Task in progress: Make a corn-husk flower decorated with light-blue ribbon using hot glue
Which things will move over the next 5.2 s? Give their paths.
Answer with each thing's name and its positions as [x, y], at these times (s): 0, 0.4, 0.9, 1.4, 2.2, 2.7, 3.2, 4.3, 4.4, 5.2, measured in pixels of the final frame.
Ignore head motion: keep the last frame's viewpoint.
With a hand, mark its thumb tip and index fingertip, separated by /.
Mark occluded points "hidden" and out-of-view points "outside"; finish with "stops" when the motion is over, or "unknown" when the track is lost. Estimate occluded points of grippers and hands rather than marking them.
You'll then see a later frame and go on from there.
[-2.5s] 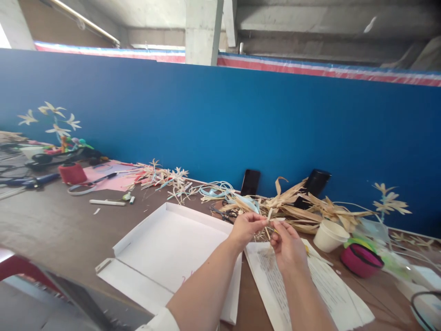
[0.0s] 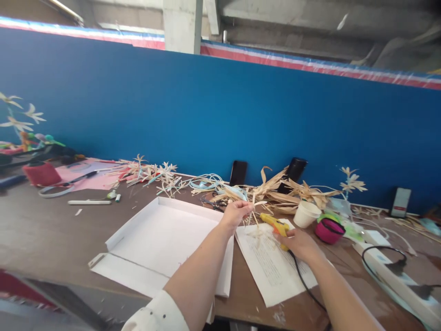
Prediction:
yellow hot glue gun: hidden [285, 218] [297, 218] [284, 220] [280, 220] stops

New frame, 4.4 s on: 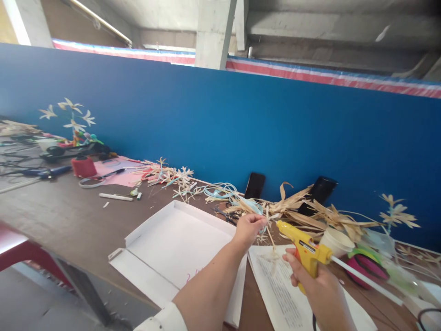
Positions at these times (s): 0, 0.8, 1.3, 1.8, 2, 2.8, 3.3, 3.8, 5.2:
yellow hot glue gun: [307, 246] [303, 246] [321, 263] [307, 256] [305, 254] [305, 263] stops
right hand: [289, 252]/[288, 254] [286, 252]/[287, 253] [308, 263]/[310, 264] [299, 257]/[299, 259] [297, 256]/[299, 263] [275, 220]/[272, 222] [270, 221]/[269, 223] [271, 223]/[271, 224] [275, 223]/[274, 225]

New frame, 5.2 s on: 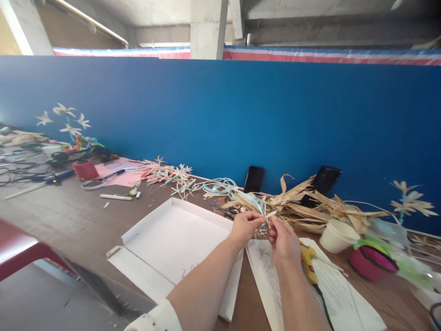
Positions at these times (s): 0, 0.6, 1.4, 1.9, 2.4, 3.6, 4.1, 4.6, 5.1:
corn-husk flower on thin stem: [266, 218] [265, 218] [266, 216] [265, 217] [263, 216] [264, 217] [258, 209] stops
left hand: [266, 219]/[264, 219] [266, 219]/[264, 219] [265, 217]/[263, 218] [265, 215]/[263, 216] [263, 215]/[262, 217] [265, 216]/[263, 217] [256, 208]/[255, 211] stops
right hand: [271, 217]/[271, 219] [270, 218]/[270, 219] [272, 218]/[272, 214] [279, 221]/[282, 218] [290, 234]/[291, 235] [278, 244]/[282, 245] [264, 215]/[271, 211] [273, 218]/[274, 214] [274, 219]/[272, 215]

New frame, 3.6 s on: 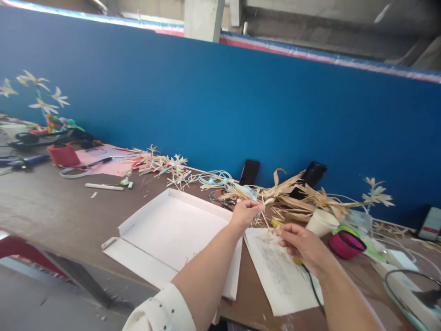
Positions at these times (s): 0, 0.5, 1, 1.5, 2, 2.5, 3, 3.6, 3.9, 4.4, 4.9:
corn-husk flower on thin stem: [264, 207] [258, 200] [259, 200] [260, 200] [262, 202] [263, 204] [266, 206] stops
left hand: [265, 206]/[263, 207] [256, 199]/[255, 202] [257, 200]/[255, 203] [256, 200]/[254, 203] [259, 202]/[257, 204] [263, 204]/[260, 206] [265, 206]/[262, 207] stops
right hand: [276, 230]/[279, 232] [264, 205]/[268, 201] [272, 207]/[272, 204] [273, 209]/[271, 205] [267, 210]/[272, 203] [272, 209]/[273, 208] stops

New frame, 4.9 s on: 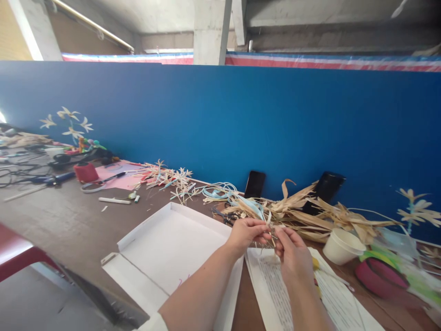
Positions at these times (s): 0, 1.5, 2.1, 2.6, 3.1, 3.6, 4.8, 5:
corn-husk flower on thin stem: [269, 226] [269, 227] [266, 227] [261, 220] stops
yellow hot glue gun: [314, 266] [314, 266] [306, 258] [315, 240] [296, 244] [293, 245] stops
left hand: [269, 226]/[268, 225] [269, 225]/[267, 225] [267, 224]/[266, 225] [259, 219]/[260, 220] stops

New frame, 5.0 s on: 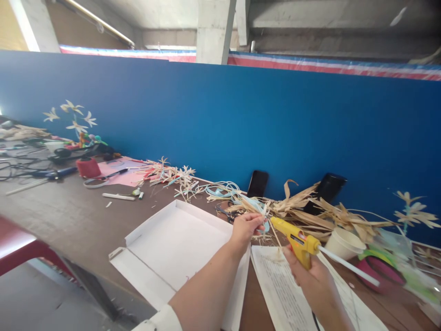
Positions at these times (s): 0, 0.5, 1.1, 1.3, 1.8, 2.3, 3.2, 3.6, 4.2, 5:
yellow hot glue gun: [299, 240] [299, 241] [299, 240] [299, 239] [299, 240] [298, 241] [320, 241] [300, 243] [304, 253] [304, 253]
right hand: [286, 250]/[286, 249] [286, 249]/[286, 251] [286, 249]/[286, 250] [286, 249]/[286, 251] [286, 249]/[286, 251] [286, 250]/[286, 252] [305, 246]/[306, 244] [291, 241]/[296, 246] [297, 225]/[295, 224] [270, 219]/[269, 219]

